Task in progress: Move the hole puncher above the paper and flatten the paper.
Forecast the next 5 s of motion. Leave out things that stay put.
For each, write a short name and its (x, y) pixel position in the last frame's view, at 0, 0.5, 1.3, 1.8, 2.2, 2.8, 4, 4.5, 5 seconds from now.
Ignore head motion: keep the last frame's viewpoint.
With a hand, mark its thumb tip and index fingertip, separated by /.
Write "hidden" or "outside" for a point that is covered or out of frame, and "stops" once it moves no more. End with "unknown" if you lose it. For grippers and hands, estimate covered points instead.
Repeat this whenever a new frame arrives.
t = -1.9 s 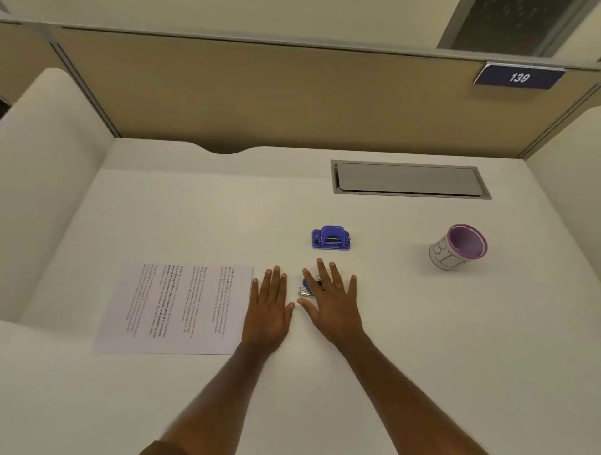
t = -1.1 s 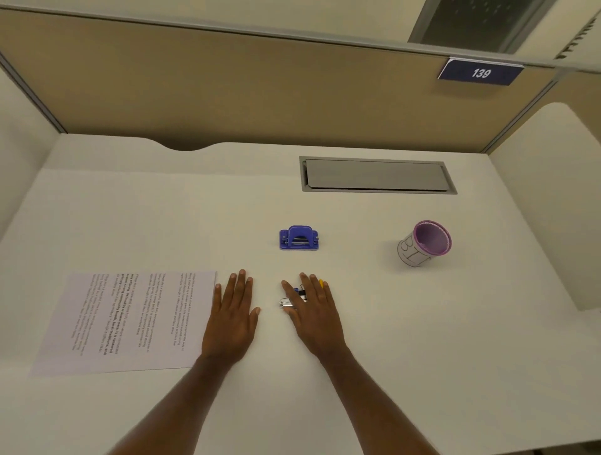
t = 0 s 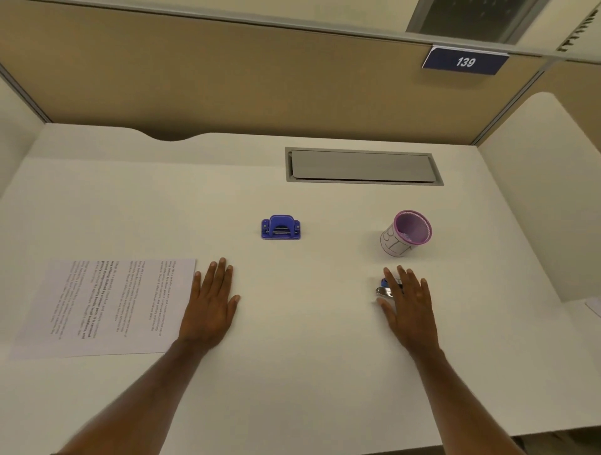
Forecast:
stack of printed paper: (112, 306) (112, 306) (112, 306) (112, 306) (109, 305) (105, 306) (154, 288) (155, 291) (184, 293)
bunch of stationery (stapler, binder clips, yellow pen): (393, 289) (403, 295) stops
left hand: (235, 294)/(226, 268) (220, 288)/(212, 255) (116, 300)/(117, 276) (119, 315)/(117, 278) (119, 315)/(116, 279) (117, 313)/(113, 276) (90, 265)/(103, 277) (88, 267)/(106, 277) (121, 267)/(137, 279)
right hand: (383, 298)/(390, 274) (304, 291)/(300, 265) (173, 291)/(178, 278) (194, 293)/(206, 288) (189, 280)/(186, 295) (164, 300)/(163, 297) (214, 296)/(216, 288) (216, 298)/(219, 295) (244, 302)/(247, 296)

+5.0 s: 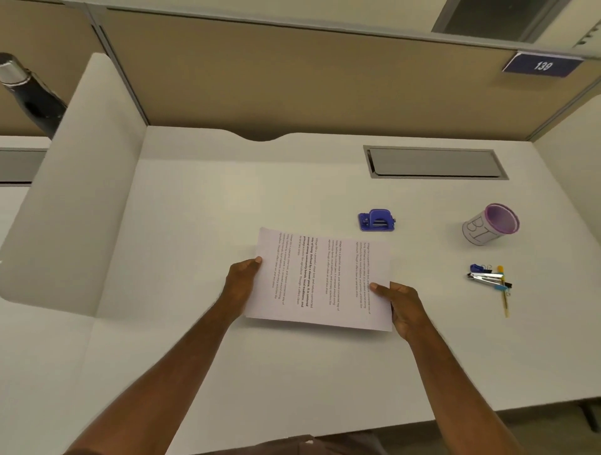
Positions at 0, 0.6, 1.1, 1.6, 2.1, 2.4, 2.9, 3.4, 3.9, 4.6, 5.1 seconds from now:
stack of printed paper: (321, 280) (379, 271) (383, 265) (382, 267) (382, 263) (382, 261) (381, 260) (381, 260) stops
left hand: (261, 258)/(270, 269) (324, 254)/(324, 265) (328, 252)/(329, 264) (326, 254)/(329, 266) (328, 250)/(332, 262) (329, 247)/(332, 257) (328, 244)/(331, 255) (326, 247)/(325, 257) stops
right hand: (371, 286)/(368, 282) (422, 271)/(419, 269) (423, 264)/(423, 262) (423, 264)/(425, 262) (422, 261)/(423, 259) (422, 260)/(422, 258) (423, 253)/(422, 255) (420, 243)/(424, 248) (419, 235)/(420, 245) (408, 220)/(427, 230) (406, 220)/(421, 229)

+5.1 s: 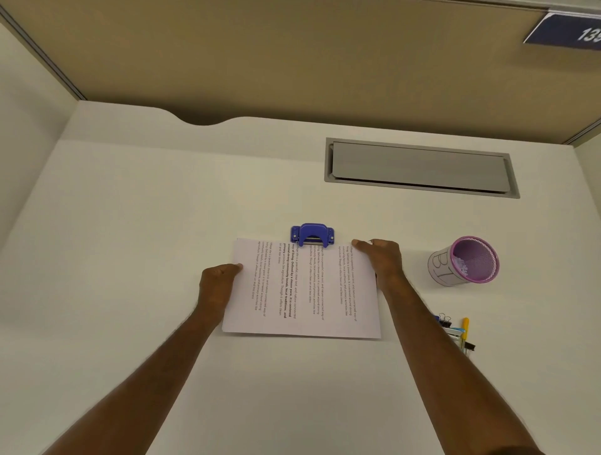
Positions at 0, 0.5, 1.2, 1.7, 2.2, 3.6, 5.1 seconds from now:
left hand: (239, 266)/(241, 278) (241, 261)/(229, 279) (252, 233)/(245, 225) (345, 205)/(338, 179) (347, 214)/(331, 187) (352, 218)/(339, 185) (350, 216)/(341, 183)
right hand: (353, 240)/(368, 255) (354, 234)/(370, 250) (355, 234)/(372, 251) (366, 227)/(367, 247) (333, 268)/(350, 241) (327, 274)/(350, 245) (329, 273)/(350, 245)

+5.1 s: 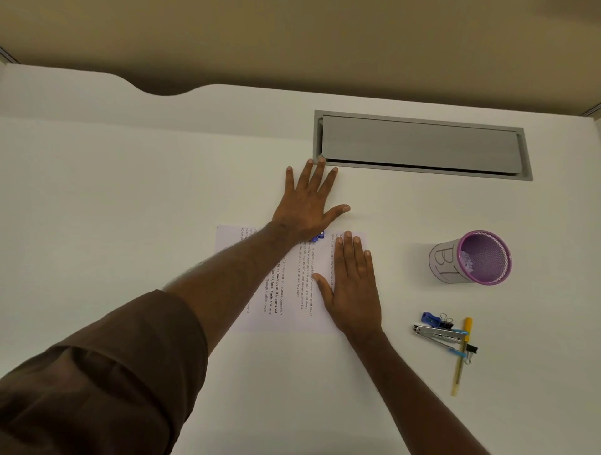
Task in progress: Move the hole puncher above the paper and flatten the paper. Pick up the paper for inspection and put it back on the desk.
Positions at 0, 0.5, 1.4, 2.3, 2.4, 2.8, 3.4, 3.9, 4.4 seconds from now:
stack of printed paper: (292, 279) (292, 279) (292, 279) (292, 279) (292, 279) (293, 282) (293, 281) (294, 291) (293, 306)
left hand: (343, 206)/(332, 167) (337, 199)/(330, 163) (252, 314)/(243, 299) (245, 326)/(243, 308) (245, 326)/(243, 307) (249, 316)/(243, 302) (199, 267)/(190, 269) (210, 285)/(203, 281) (184, 262)/(185, 276)
right hand: (319, 272)/(343, 239) (319, 274)/(343, 241) (365, 242)/(373, 225) (323, 219)/(342, 230) (330, 215)/(345, 231) (358, 285)/(361, 292) (353, 295)/(358, 299) (353, 312)/(355, 310) (355, 326)/(354, 322)

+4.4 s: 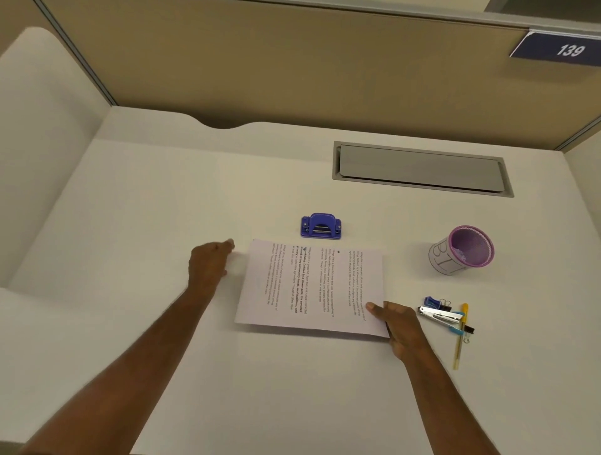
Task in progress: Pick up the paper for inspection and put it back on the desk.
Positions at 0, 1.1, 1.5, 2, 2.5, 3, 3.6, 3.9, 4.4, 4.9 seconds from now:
stack of printed paper: (315, 288) (309, 313) (312, 289) (306, 261) (319, 236) (318, 253) (327, 251) (328, 250) (325, 250) (329, 247)
left hand: (232, 242)/(232, 254) (304, 279)/(294, 278) (295, 264)/(297, 270) (285, 240)/(286, 243) (297, 235)/(295, 222) (297, 248)/(292, 230) (303, 246)/(297, 223) (305, 245)/(298, 222) (304, 247)/(299, 226) (302, 248)/(297, 228)
right hand: (367, 305)/(366, 304) (373, 270)/(366, 277) (335, 273)/(332, 266) (329, 244)/(327, 242) (338, 240)/(347, 225) (338, 255)/(357, 236) (342, 257)/(361, 241) (342, 258)/(359, 244) (342, 261)/(360, 240) (350, 259)/(349, 257)

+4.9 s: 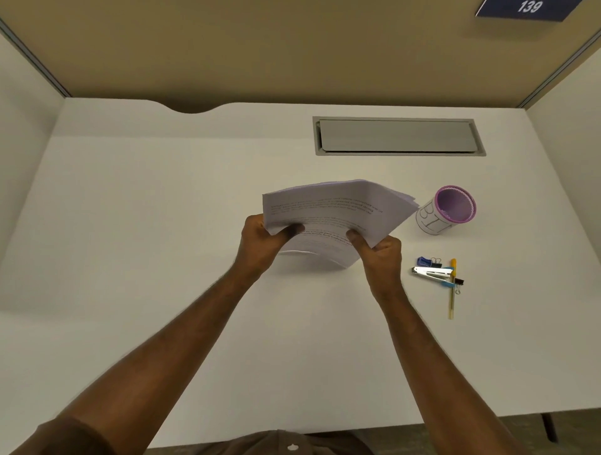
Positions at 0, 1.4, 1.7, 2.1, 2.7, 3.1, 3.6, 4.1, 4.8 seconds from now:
stack of printed paper: (330, 219) (328, 220) (325, 219) (326, 214) (324, 206) (318, 223) (308, 253) (302, 278) (299, 292)
left hand: (303, 224)/(296, 204) (299, 226)/(294, 209) (297, 226)/(294, 210) (296, 219)/(292, 201) (297, 213)/(289, 203) (294, 227)/(287, 216) (289, 245)/(286, 233) (284, 263)/(287, 250) (279, 269)/(281, 263)
right hand: (350, 228)/(350, 226) (347, 232)/(347, 228) (344, 234)/(345, 230) (348, 228)/(351, 222) (350, 221)/(349, 217) (346, 232)/(344, 229) (356, 234)/(351, 226) (365, 203)/(360, 201) (344, 238)/(355, 244)

